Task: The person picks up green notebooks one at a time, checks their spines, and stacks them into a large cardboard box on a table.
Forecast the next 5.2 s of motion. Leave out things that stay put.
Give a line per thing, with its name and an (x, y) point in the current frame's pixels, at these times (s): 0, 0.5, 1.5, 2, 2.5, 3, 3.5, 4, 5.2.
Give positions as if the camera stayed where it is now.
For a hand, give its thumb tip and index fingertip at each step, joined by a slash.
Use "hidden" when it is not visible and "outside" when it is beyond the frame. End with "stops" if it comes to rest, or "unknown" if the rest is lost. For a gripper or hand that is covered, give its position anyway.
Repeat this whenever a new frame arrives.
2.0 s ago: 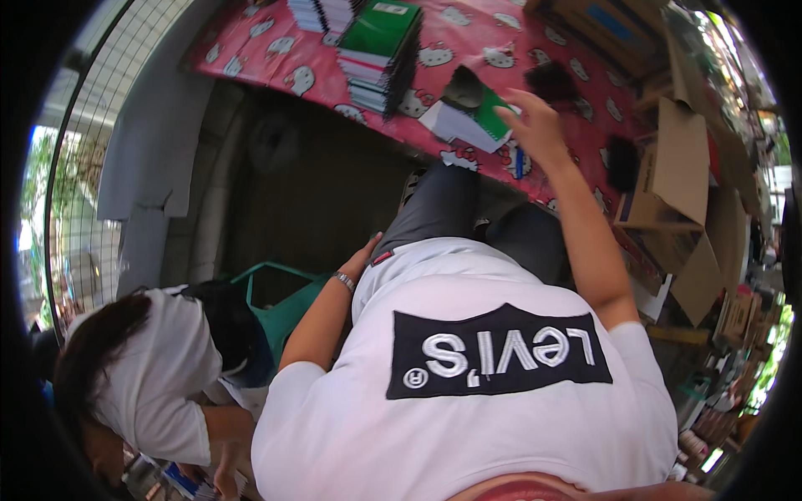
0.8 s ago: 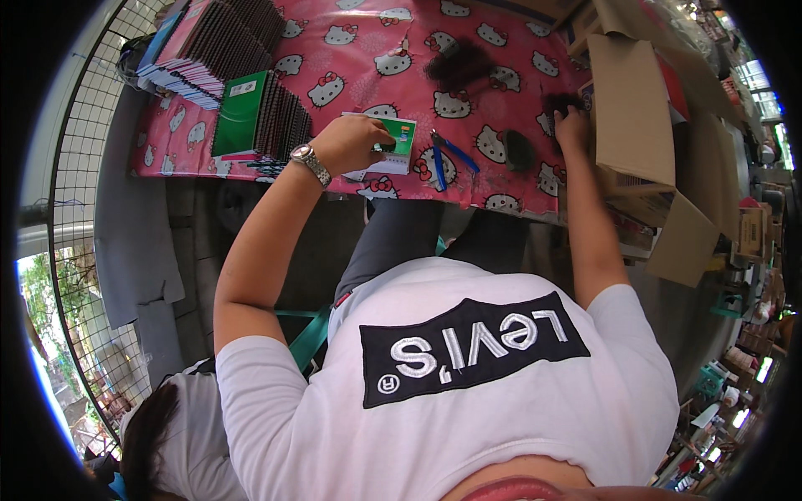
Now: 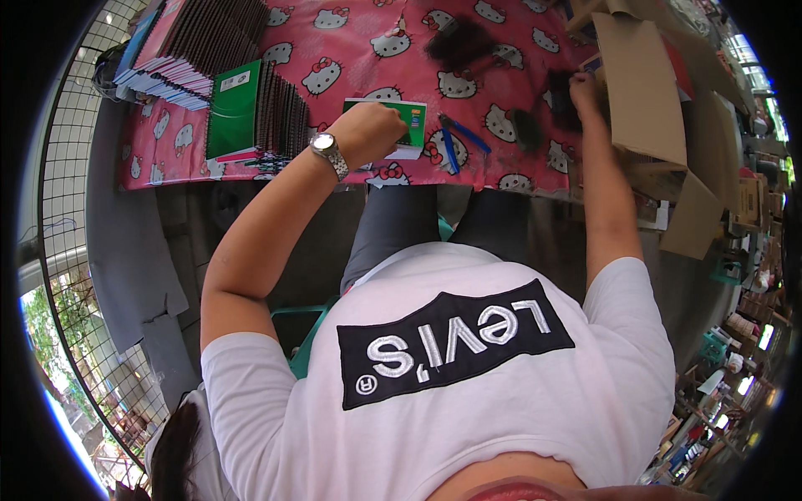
dark green rubber pad: (526, 129) (526, 129) (526, 129) (526, 129) (526, 129) (519, 136) (438, 127) (443, 113) (407, 109)
black spiral coil: hidden (433, 150) (438, 140) (443, 125) (442, 131) (432, 132) (422, 133) (413, 134) (394, 134)
left hand: (387, 147)/(396, 133) (380, 142)/(387, 132) (378, 124)/(391, 106) (409, 131)/(408, 114) (419, 134)/(422, 116) (413, 141)/(421, 124) (404, 142)/(398, 124) (404, 144)/(399, 120) (373, 138)/(364, 122)
right hand: (568, 76)/(573, 71) (443, 149)/(431, 138) (436, 119)/(417, 124) (440, 129)/(433, 115) (444, 131)/(437, 111) (533, 161)/(519, 132) (439, 128)/(431, 123) (434, 132)/(428, 124) (407, 110)/(400, 113)

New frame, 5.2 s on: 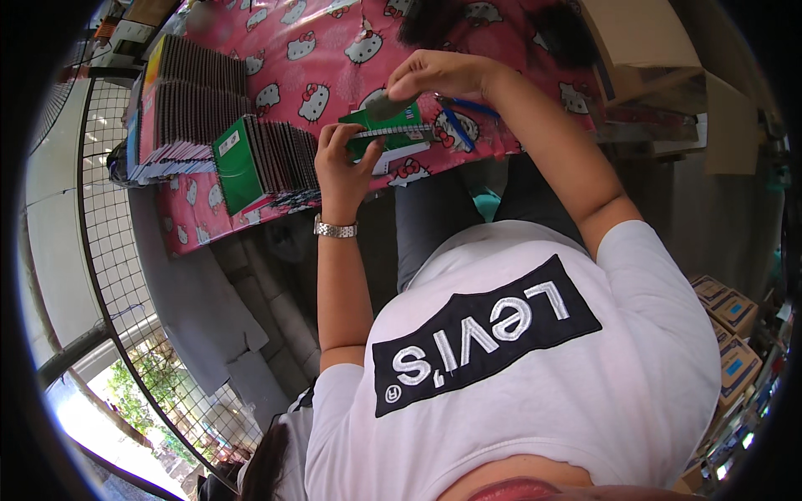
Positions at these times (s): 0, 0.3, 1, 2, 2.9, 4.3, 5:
dark green rubber pad: (387, 106) (376, 114) (485, 56) stops
blue-handled pliers: (459, 115) (459, 115) (450, 113) (381, 161) (477, 121) stops
green notebook: (383, 129) (384, 126) (379, 113) (379, 110) (235, 158) stops
black spiral coil: (395, 130) (391, 129) (368, 99) (365, 101) hidden hidden hidden
black spiral coil: hidden hidden hidden hidden hidden (441, 138) (434, 98)
left hand: (376, 141)/(362, 129) (376, 139)/(359, 124) (348, 136)/(343, 130) (349, 147)/(343, 127) (233, 158)/(217, 139) (396, 144)/(400, 132) (391, 116)/(390, 97)
right hand: (393, 105)/(393, 109) (380, 99)/(375, 112) (450, 142)/(452, 104) (393, 180)/(373, 149) (458, 24)/(464, 21) (442, 137)/(431, 130) (435, 101)/(421, 89)

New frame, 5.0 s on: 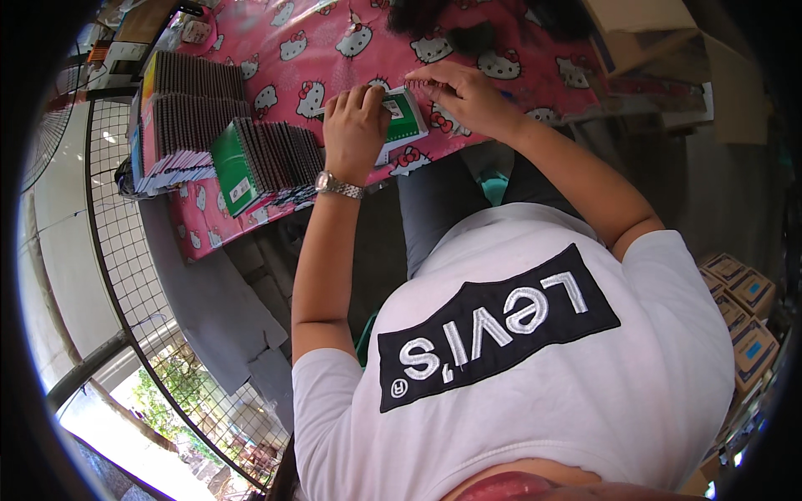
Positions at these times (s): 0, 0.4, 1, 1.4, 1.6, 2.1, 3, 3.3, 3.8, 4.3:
dark green rubber pad: (472, 38) (472, 38) (472, 38) (472, 38) (472, 38) (456, 37) (414, 87) (396, 84) (370, 86) (456, 53)
blue-handled pliers: (504, 95) (504, 95) (504, 95) (504, 95) (504, 95) (504, 95) (504, 95) (504, 95) (504, 95) (463, 111)
black spiral coil: (424, 85) (423, 97) (413, 105) (413, 104) (409, 110) (409, 111) (410, 114) (399, 110) (384, 105) (367, 93)
left hand: (383, 107)/(381, 89) (382, 118)/(379, 103) (412, 108)/(381, 103) (400, 113)/(389, 98) (401, 118)/(395, 99) (398, 117)/(397, 99) (404, 123)/(383, 104) (382, 121)/(367, 105) (360, 120)/(350, 107) (350, 126)/(345, 114)
right hand: (425, 88)/(409, 77) (423, 104)/(409, 92) (424, 105)/(410, 95) (417, 106)/(399, 87) (418, 109)/(397, 90) (434, 49)/(438, 32) (436, 84)/(402, 91) (410, 86)/(386, 92) (384, 93)/(363, 96) (472, 126)/(469, 95)

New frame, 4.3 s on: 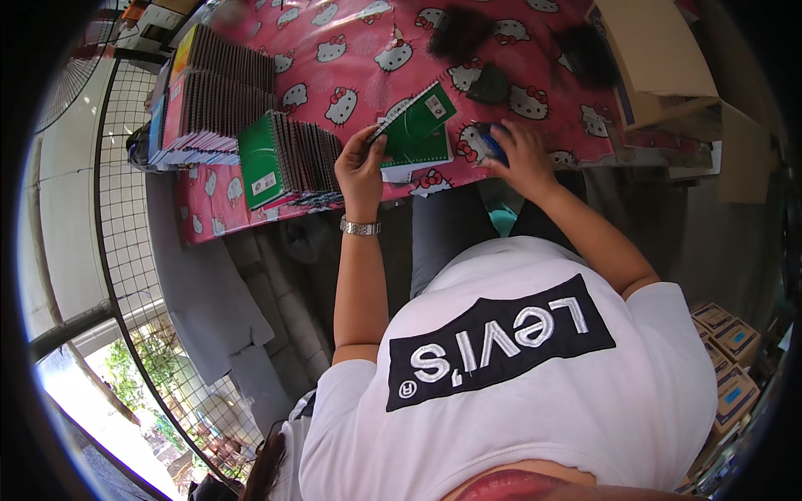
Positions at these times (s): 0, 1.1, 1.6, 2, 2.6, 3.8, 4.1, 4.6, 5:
blue-handled pliers: (493, 143) (490, 147) (529, 154) stops
green notebook: (415, 120) (250, 154) (259, 159) stops
green notebook: (424, 149) (424, 149) (424, 149) (411, 131) (410, 133) (410, 130) (414, 137) stops
black spiral coil: (403, 109) (279, 146) hidden hidden hidden hidden hidden hidden hidden
black spiral coil: hidden hidden hidden hidden hidden (455, 152) (470, 136) (454, 115) (456, 122)
left hand: (382, 138)/(379, 125) (233, 183)/(224, 177) (296, 165)/(278, 152) (420, 160)/(428, 147) (415, 156)/(426, 149) (415, 146)/(421, 135) (408, 137)/(416, 120) (427, 125)/(424, 116) (434, 129)/(433, 118)
right hand: (494, 156)/(497, 127) (501, 151)/(497, 126) (550, 64)/(559, 61) (570, 61)/(569, 57) (533, 64)/(531, 51) (451, 164)/(442, 142) (470, 111)/(450, 119) (453, 115)/(442, 107) (461, 127)/(451, 115)

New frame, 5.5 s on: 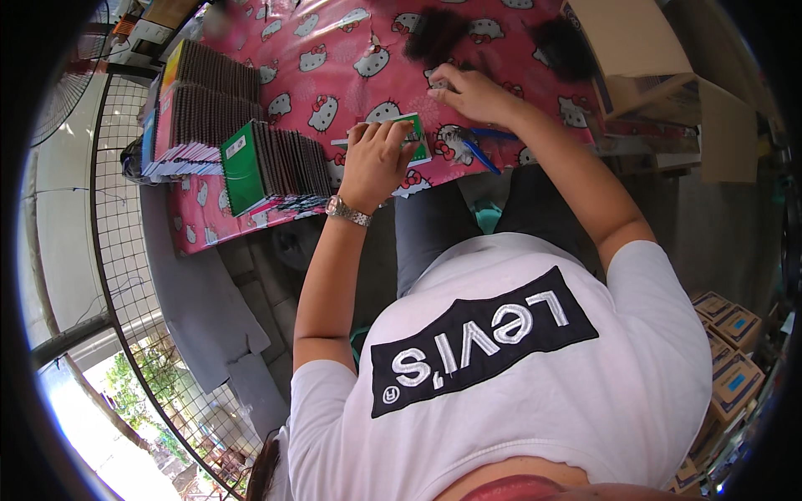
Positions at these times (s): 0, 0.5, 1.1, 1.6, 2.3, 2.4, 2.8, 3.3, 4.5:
dark green rubber pad: (461, 78) (421, 116) (416, 120) (397, 125) (385, 128) (382, 130) (449, 92) stops
blue-handled pliers: (477, 143) (477, 143) (477, 143) (477, 143) (477, 143) (477, 143) (477, 143) (391, 169) (498, 135)
green notebook: (385, 139) (389, 142) (390, 143) (390, 141) (390, 142) (389, 142) (387, 127) (386, 124) (243, 165)
black spiral coil: (422, 138) (418, 142) (412, 142) (400, 137) (394, 139) (391, 137) (374, 115) (377, 115) hidden
left hand: (413, 144)/(409, 127) (409, 150)/(398, 137) (410, 150)/(394, 132) (376, 149)/(369, 131) (371, 148)/(365, 135) (369, 147)/(363, 133) (357, 146)/(353, 137) (358, 149)/(355, 137) (240, 172)/(231, 154)
right hand: (440, 107)/(438, 88) (439, 126)/(416, 124) (432, 125)/(412, 116) (414, 127)/(396, 120) (396, 132)/(381, 127) (397, 132)/(377, 130) (468, 129)/(472, 97) (402, 177)/(392, 144) (487, 76)/(495, 54)

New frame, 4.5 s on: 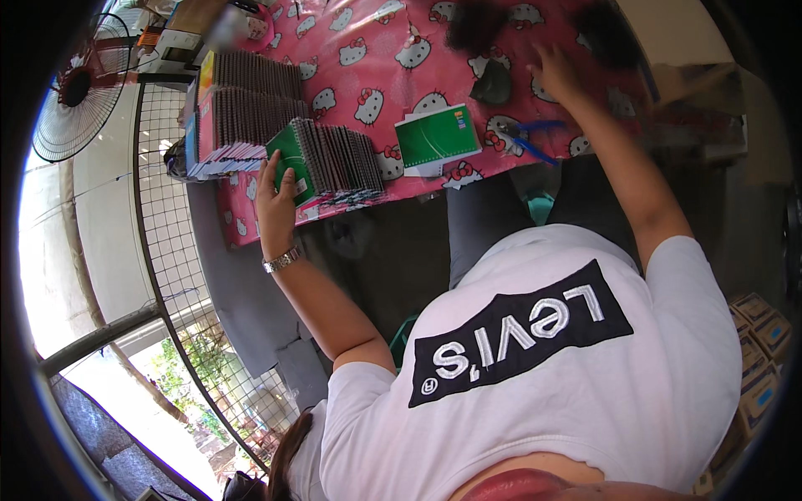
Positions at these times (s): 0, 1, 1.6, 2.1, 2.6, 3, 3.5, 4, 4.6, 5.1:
dark green rubber pad: (491, 84) (491, 84) (491, 84) (491, 84) (491, 84) (491, 84) (491, 84) (491, 84) (485, 90) (470, 106)
green notebook: (437, 135) (445, 125) (439, 130) (435, 127) (449, 119) (448, 125) (437, 127) (443, 125) (451, 120) (438, 122)
black spiral coil: hidden (506, 128) (488, 148) (501, 144) (492, 137) (482, 130) (467, 121) (470, 127) (470, 134) (462, 138)
left hand: (287, 171)/(277, 154) (446, 152)/(454, 141) (447, 149)/(455, 137) (449, 144)/(449, 128) (438, 141)/(437, 124) (439, 129)/(438, 118) (443, 138)/(441, 125) (448, 132)/(446, 120) (450, 140)/(447, 125) (450, 147)/(439, 129)
right hand: (530, 63)/(536, 40) (513, 115)/(491, 107) (486, 151)/(474, 146) (498, 114)/(482, 115) (490, 94)/(462, 113) (473, 132)/(473, 103) (471, 119)/(453, 113) (475, 132)/(462, 121) (470, 104)/(469, 82) (481, 118)/(460, 123)

